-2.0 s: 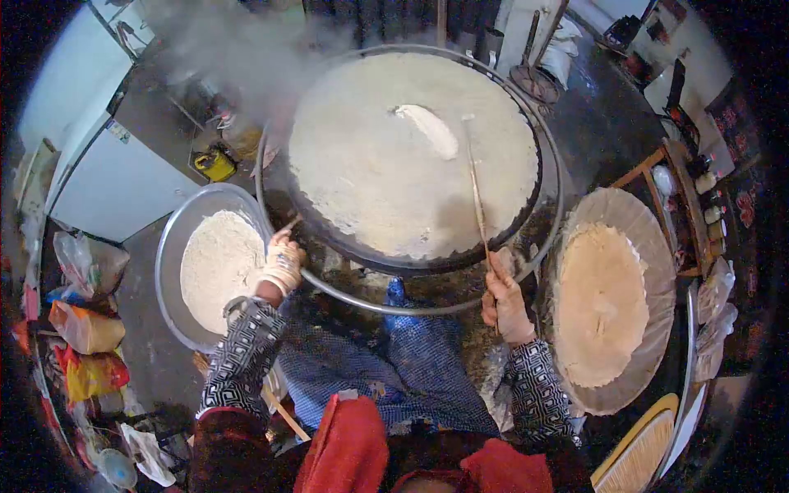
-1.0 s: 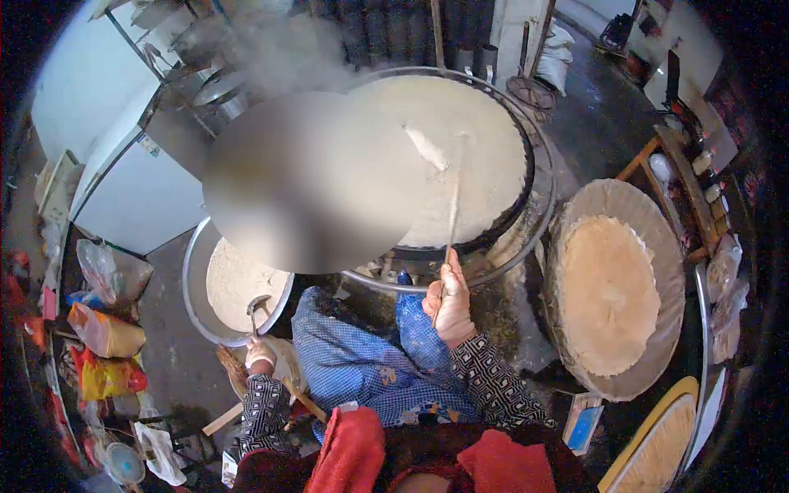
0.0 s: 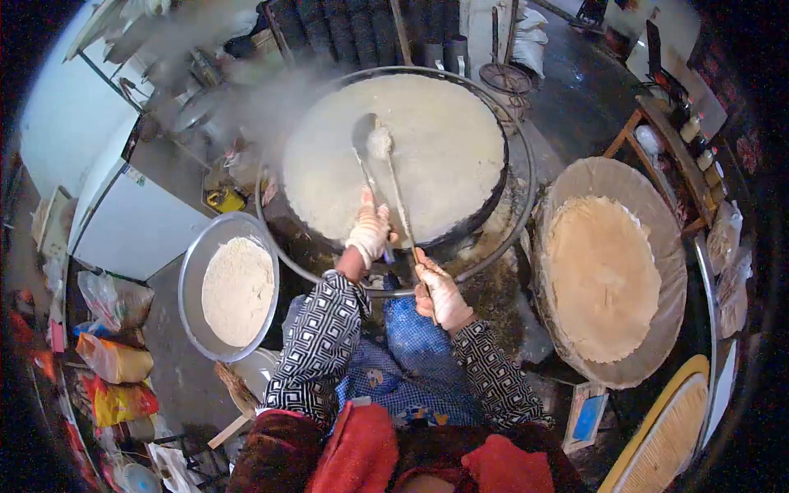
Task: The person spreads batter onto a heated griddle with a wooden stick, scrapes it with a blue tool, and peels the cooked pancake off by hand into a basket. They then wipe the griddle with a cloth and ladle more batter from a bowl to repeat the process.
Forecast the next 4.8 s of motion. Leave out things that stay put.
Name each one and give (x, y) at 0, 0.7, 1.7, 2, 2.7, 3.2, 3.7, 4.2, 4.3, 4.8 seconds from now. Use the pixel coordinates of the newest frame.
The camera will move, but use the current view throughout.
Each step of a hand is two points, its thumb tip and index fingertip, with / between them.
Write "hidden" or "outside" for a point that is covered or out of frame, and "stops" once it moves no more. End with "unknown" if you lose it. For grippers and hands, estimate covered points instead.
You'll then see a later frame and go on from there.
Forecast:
wooden batter spreading stick: (403, 216) (386, 216) (432, 197) (389, 213) (441, 192) (429, 183) (421, 194) (410, 216) (426, 205) (468, 139)
metal ladle with blue handle: (366, 175) (242, 290) (259, 320) stops
left hand: (387, 208)/(364, 188) (240, 298)/(244, 300) (327, 285)/(317, 275) (412, 311)/(398, 288) (359, 292)/(346, 284) (439, 305)/(420, 284) (441, 306)/(425, 283) (408, 302)/(400, 290) (394, 299)/(387, 287) (313, 282)/(310, 270)
right hand: (419, 267)/(414, 252) (408, 268)/(407, 253) (453, 255)/(453, 240) (418, 277)/(418, 259) (458, 249)/(457, 231) (446, 273)/(449, 248) (448, 256)/(445, 235) (470, 285)/(459, 252) (482, 275)/(472, 242) (500, 197)/(497, 176)

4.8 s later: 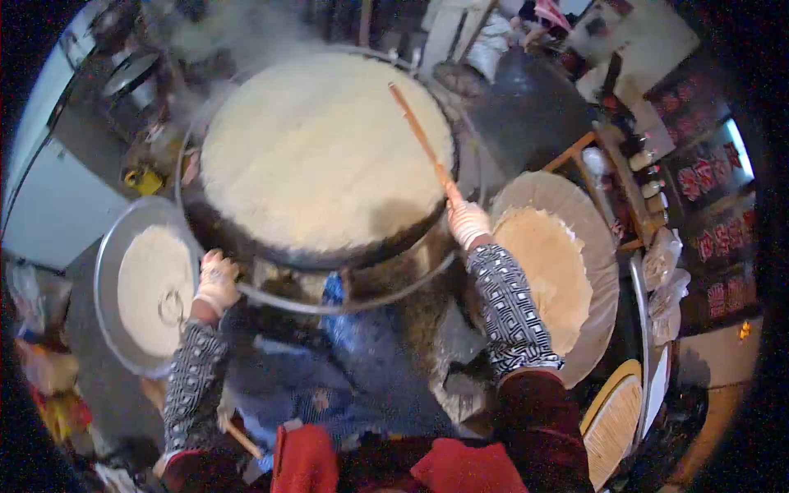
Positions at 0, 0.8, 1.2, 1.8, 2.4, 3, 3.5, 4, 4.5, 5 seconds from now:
wooden batter spreading stick: (423, 139) (427, 152) (374, 217) (271, 210) (453, 200) (218, 437) hidden hidden hidden hidden
long flat wooden stick: (242, 439) (242, 439) (242, 439) (242, 439) (242, 439) (242, 439) (227, 448) (404, 288) (465, 275) (464, 265)
round rotating griddle with metal ring: (325, 158) (327, 155) (316, 160) (316, 160) (316, 160) (316, 160) (316, 160) (366, 173) (371, 150) (337, 160)
left hand: (238, 288)/(235, 274) (239, 286)/(232, 276) (422, 380)/(416, 361) (349, 430)/(343, 414) (345, 438)/(333, 435) (341, 440)/(334, 431) (292, 454)/(292, 440) (266, 270)/(270, 250) (309, 281)/(316, 264) (480, 316)/(490, 275)
right hand: (449, 206)/(448, 182) (444, 207)/(441, 200) (424, 298)/(420, 274) (304, 269)/(300, 251) (463, 252)/(465, 221) (243, 447)/(253, 443) (241, 470)/(249, 465) (434, 431)/(414, 408) (474, 381)/(469, 377) (485, 380)/(490, 354)

